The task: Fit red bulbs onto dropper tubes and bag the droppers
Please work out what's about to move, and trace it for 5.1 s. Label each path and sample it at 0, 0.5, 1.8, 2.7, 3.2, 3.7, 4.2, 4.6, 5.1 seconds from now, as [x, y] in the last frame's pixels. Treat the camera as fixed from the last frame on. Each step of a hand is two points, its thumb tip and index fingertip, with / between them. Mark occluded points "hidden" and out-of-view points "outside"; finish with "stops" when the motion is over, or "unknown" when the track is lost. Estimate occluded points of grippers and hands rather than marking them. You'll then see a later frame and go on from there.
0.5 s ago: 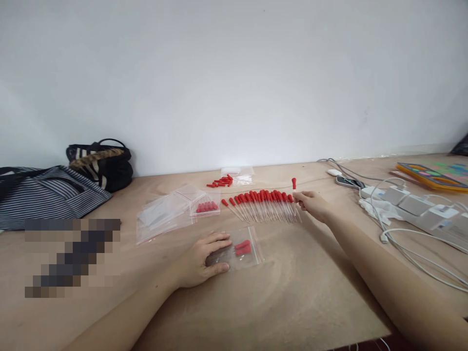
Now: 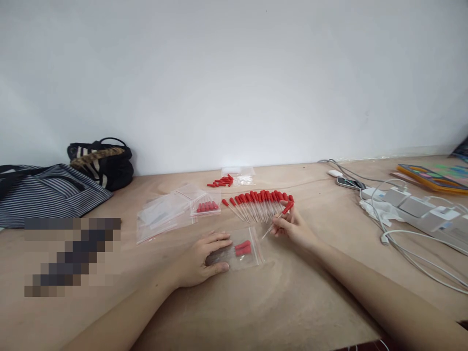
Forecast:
dropper with red bulb: [279, 219] [271, 225] [240, 242] [231, 245] [232, 245] [232, 245] [230, 243] [229, 241] hidden
dropper with red bulb: hidden hidden [296, 208] [296, 208] [302, 204] [271, 226] [265, 233] [250, 241] [236, 246]
right hand: [274, 217]/[280, 204] [264, 228]/[276, 211] [252, 237]/[256, 235] [291, 200]/[293, 199] [298, 201]/[300, 190] [270, 219]/[277, 211] [266, 226]/[272, 220] [262, 235]/[260, 232] [249, 254]/[252, 248]

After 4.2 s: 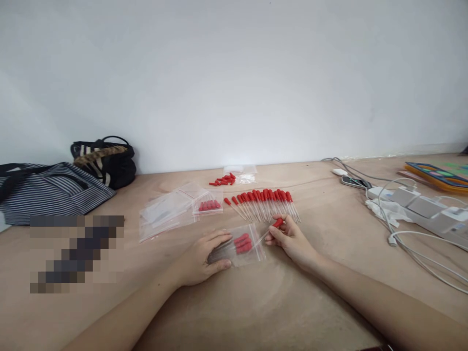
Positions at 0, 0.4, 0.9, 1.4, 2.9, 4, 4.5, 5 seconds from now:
dropper with red bulb: [268, 233] [252, 241] [238, 245] hidden hidden hidden hidden hidden
dropper with red bulb: hidden [294, 206] [294, 206] [294, 206] [274, 224] [254, 253] [243, 257] [234, 257]
right hand: [269, 225]/[275, 220] [264, 234]/[263, 231] [251, 253]/[255, 248] [267, 222]/[270, 221] [270, 222]/[279, 205] [259, 255]/[259, 250] [255, 257]/[256, 250] [247, 263]/[251, 251]

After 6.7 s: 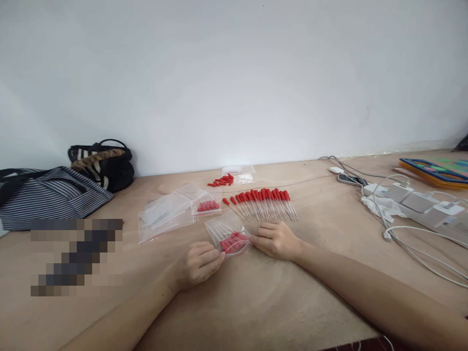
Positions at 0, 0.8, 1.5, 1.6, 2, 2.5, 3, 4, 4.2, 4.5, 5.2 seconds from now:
clear zip bag: [229, 237] [223, 232] stops
left hand: [222, 257]/[223, 263] [224, 253]/[219, 264] [222, 253]/[217, 263] [221, 254]/[217, 262] [222, 252]/[222, 255] [219, 251]/[223, 250] [218, 249]/[224, 250] [221, 249]/[225, 250] [217, 250]/[222, 248] stops
right hand: [253, 242]/[253, 242] [233, 243]/[232, 242] [233, 246]/[233, 239] [241, 248]/[238, 236] [245, 234]/[247, 236] [246, 235]/[250, 239] [243, 236]/[244, 239] [234, 240]/[235, 243] [232, 241]/[233, 243] [231, 242]/[231, 245] [229, 243]/[227, 244]

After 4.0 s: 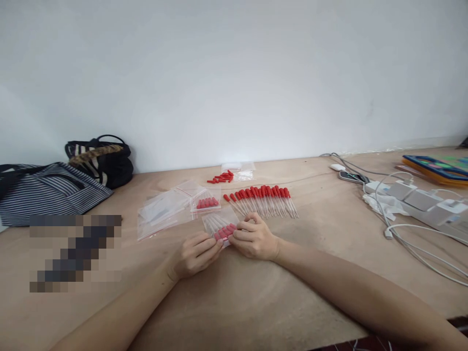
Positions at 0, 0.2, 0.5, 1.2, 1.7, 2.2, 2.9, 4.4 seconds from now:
right hand: [232, 238]/[233, 241] [231, 239]/[231, 240] [230, 240]/[230, 243] [228, 241]/[225, 242] [231, 238]/[231, 241] [230, 236]/[231, 238] [229, 238]/[228, 242] [243, 241]/[240, 232]

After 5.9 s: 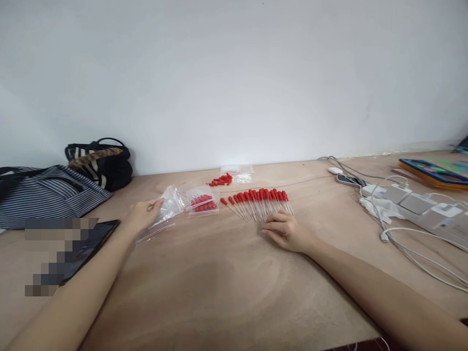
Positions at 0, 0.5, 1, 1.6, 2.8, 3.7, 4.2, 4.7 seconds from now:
clear zip bag: [167, 205] [215, 244] [221, 260] [214, 262] stops
dropper with red bulb: [230, 207] [230, 207] [230, 207] [228, 207] [257, 233] stops
left hand: [165, 202]/[166, 206] [210, 236]/[216, 226] [228, 263]/[235, 233] [245, 281]/[237, 238] [249, 279]/[241, 235] unknown
right hand: [266, 232]/[262, 233] [264, 230]/[261, 230] [259, 220]/[258, 220] [226, 204]/[231, 204] [253, 225]/[255, 232] stops

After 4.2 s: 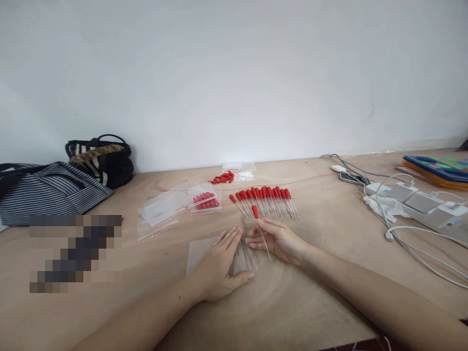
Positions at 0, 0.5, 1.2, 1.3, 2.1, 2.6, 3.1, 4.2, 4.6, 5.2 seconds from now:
clear zip bag: [220, 257] [220, 257] [219, 257] [219, 257] [220, 256] [219, 254] [220, 252] [222, 250] [227, 251] [235, 252]
dropper with red bulb: [261, 232] [260, 233] [259, 237] [258, 234] [256, 238] [254, 238] [262, 231] [248, 238] [234, 248] [239, 249]
left hand: [253, 277]/[245, 232] [253, 277]/[244, 232] [254, 279]/[242, 228] [254, 278]/[243, 227] [253, 274]/[243, 230] [249, 265]/[242, 225] [250, 268]/[240, 225] [248, 265]/[241, 225] [255, 271]/[247, 223] [227, 267]/[232, 237]
right hand: [257, 222]/[258, 229] [257, 222]/[258, 228] [253, 225]/[251, 233] [254, 223]/[250, 231] [253, 227]/[254, 236] [254, 230]/[251, 240] [260, 221]/[260, 230] [256, 233]/[259, 228] [253, 248]/[250, 245] [255, 248]/[255, 248]

